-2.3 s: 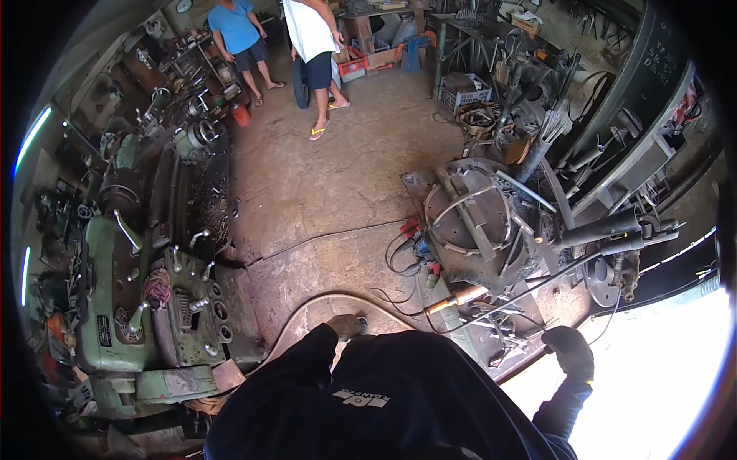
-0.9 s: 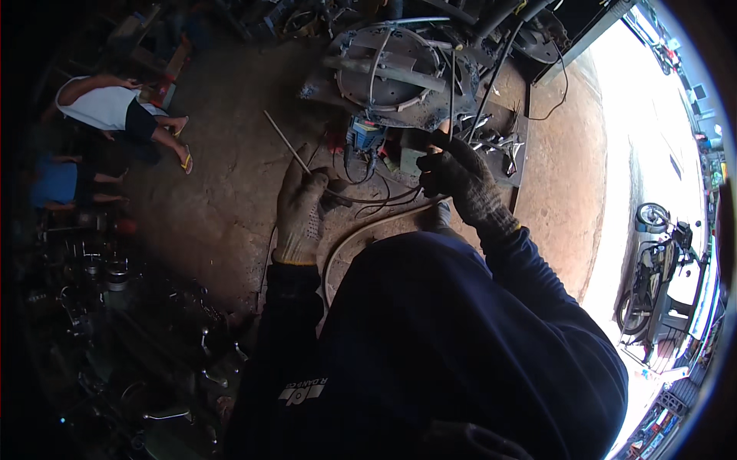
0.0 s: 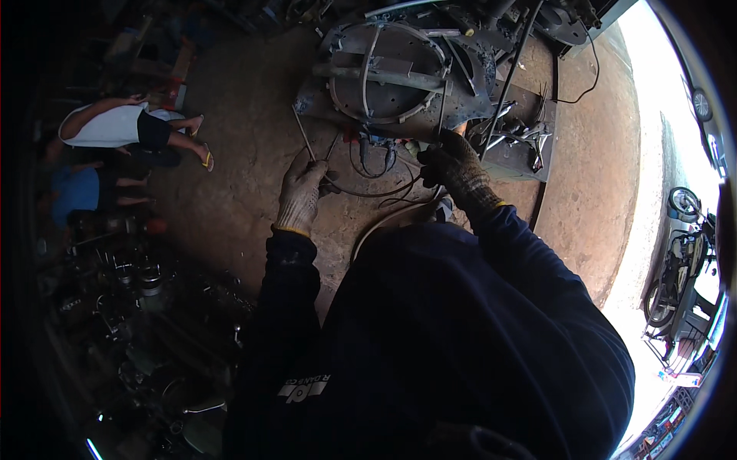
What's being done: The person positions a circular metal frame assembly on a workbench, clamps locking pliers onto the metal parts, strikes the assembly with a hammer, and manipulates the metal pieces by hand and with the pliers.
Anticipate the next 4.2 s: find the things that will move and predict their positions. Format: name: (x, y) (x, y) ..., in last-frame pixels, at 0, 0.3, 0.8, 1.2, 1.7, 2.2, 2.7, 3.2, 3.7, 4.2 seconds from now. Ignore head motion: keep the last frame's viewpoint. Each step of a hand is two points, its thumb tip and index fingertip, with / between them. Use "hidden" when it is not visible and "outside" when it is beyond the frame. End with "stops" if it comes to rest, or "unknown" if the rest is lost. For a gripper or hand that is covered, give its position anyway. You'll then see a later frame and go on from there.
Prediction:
U-shaped bent metal rod: (374, 194) (377, 166) (354, 137) (358, 142) (349, 135) (364, 143) (352, 139) (345, 142) (361, 142) (365, 139)
left hand: (323, 162)/(321, 152) (322, 129)/(323, 115) (322, 93)/(337, 84) (327, 94)/(338, 90) (318, 76)/(327, 75) (331, 88)/(338, 81) (320, 87)/(314, 71) (322, 89)/(326, 76) (325, 80)/(325, 52) (328, 80)/(334, 63)
right hand: (428, 144)/(429, 132) (437, 127)/(441, 115) (437, 115)/(446, 110) (433, 118)/(443, 116) (429, 110)/(430, 109) (440, 111)/(447, 110) (424, 102)/(431, 104) (415, 111)/(426, 112) (440, 121)/(439, 119) (440, 114)/(439, 111)

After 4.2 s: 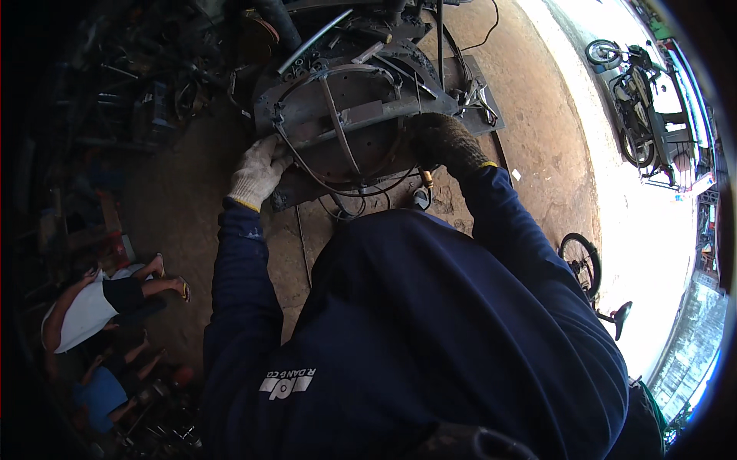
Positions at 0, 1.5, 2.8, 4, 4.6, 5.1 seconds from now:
U-shaped bent metal rod: (359, 194) (334, 180) (361, 181) stops
left hand: (285, 157)/(278, 137) (290, 153)/(288, 134) (291, 147)/(288, 143) (288, 139)/(285, 130) (291, 144)/(288, 140) (287, 161)/(284, 133)
right hand: (415, 133)/(409, 129) (399, 109)/(390, 108) (409, 101)/(409, 98) (384, 129)/(392, 114) (382, 123)/(387, 99) (386, 121)/(384, 76)

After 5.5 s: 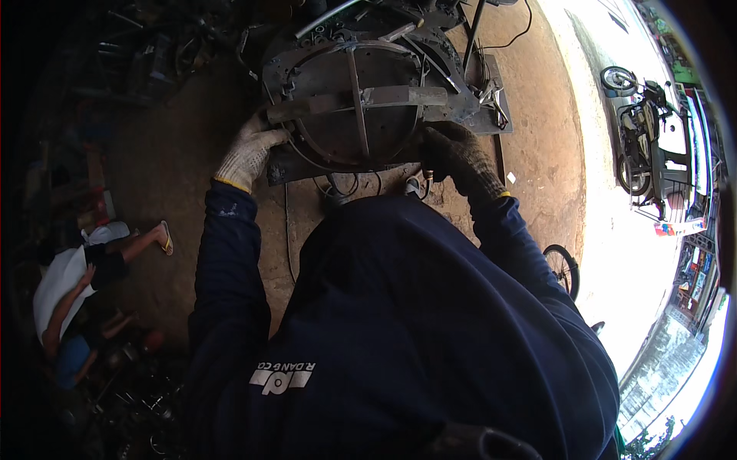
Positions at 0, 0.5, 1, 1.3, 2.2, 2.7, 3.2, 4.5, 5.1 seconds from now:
left hand: (284, 133)/(285, 105) (287, 130)/(285, 101) (292, 122)/(282, 90) (295, 124)/(285, 94) (265, 98)/(261, 88) (286, 76)/(279, 73) (286, 78)/(282, 73) (285, 83)/(284, 82) (277, 143)/(271, 128)
right hand: (428, 129)/(427, 130) (409, 126)/(417, 133) (411, 124)/(418, 124) (413, 130)/(419, 125) (459, 65)/(456, 78) (426, 69)/(421, 75) (427, 66)/(425, 77) (420, 65)/(428, 62) (481, 100)/(487, 89)

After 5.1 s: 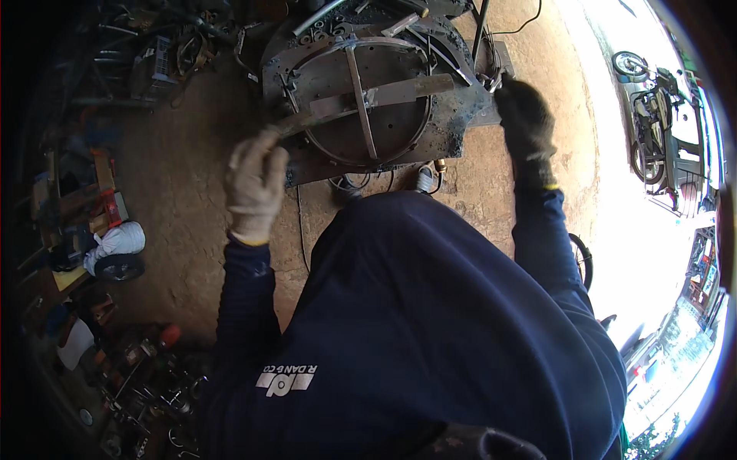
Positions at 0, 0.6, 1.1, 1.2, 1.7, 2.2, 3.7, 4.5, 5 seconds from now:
left hand: (278, 150)/(272, 134) (346, 169)/(347, 154) (349, 169)/(351, 157) (355, 167)/(354, 156) (358, 164)/(355, 156) (325, 173)/(323, 163) (319, 162)/(306, 146) (292, 93)/(270, 98) (291, 97)/(272, 99)
right hand: (489, 93)/(495, 80) (416, 123)/(431, 125) (416, 116)/(433, 134) (417, 113)/(434, 131) (435, 113)/(438, 116) (477, 195)/(477, 193) (458, 136)/(464, 115) (424, 106)/(433, 97) (425, 102)/(438, 97)

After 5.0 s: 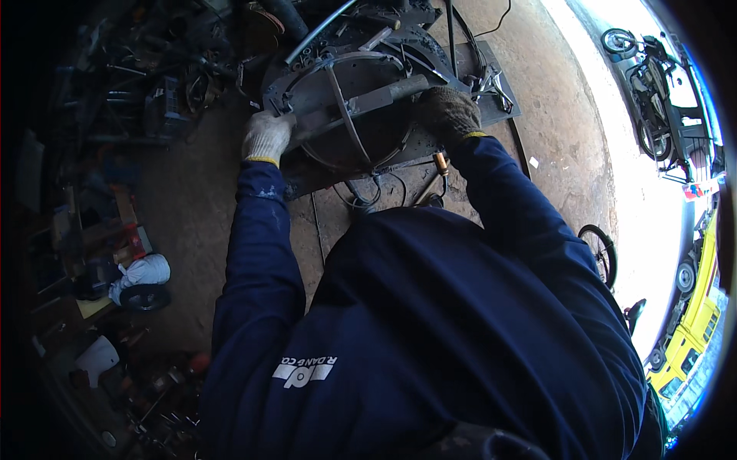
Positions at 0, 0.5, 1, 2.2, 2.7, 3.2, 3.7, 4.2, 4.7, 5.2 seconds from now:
U-shaped bent metal rod: (371, 171) (371, 166) (372, 168) (371, 168) (370, 163) (366, 168) (363, 160) (361, 160) (354, 170) (355, 174)
left hand: (293, 116)/(277, 121) (293, 120)/(284, 121) (296, 116)/(286, 119) (360, 179)/(355, 157) (359, 177)/(354, 155) (358, 179)/(348, 161) (380, 152)/(367, 147) (379, 152)/(366, 156) (375, 159)/(365, 160) (374, 165)/(366, 162)
right hand: (414, 105)/(427, 100) (412, 96)/(415, 93) (411, 104)/(420, 98) (402, 110)/(420, 110) (406, 125)/(417, 116) (425, 128)/(428, 110) (482, 192)/(482, 192) (471, 188)/(470, 193) (454, 159)/(454, 164) (468, 102)/(470, 88)

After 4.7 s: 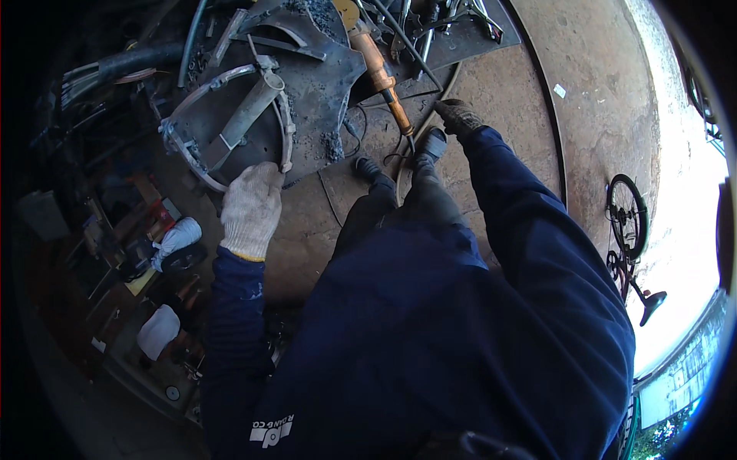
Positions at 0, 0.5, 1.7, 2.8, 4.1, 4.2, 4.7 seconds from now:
silver locking pliers: (456, 11) (455, 4) outside (279, 243) (231, 245) (230, 244) (230, 239)
left hand: (281, 171)/(274, 171) (280, 179)/(274, 175) (287, 169)/(280, 170) (290, 249)/(321, 222) (249, 213)/(254, 199) (247, 212)/(253, 198) (250, 231)/(266, 233)
right hand: (437, 103)/(442, 105) (439, 34)/(439, 15) outside (315, 240)/(318, 206) (252, 248)/(257, 230) (252, 247)/(255, 228) (247, 259)/(251, 234)

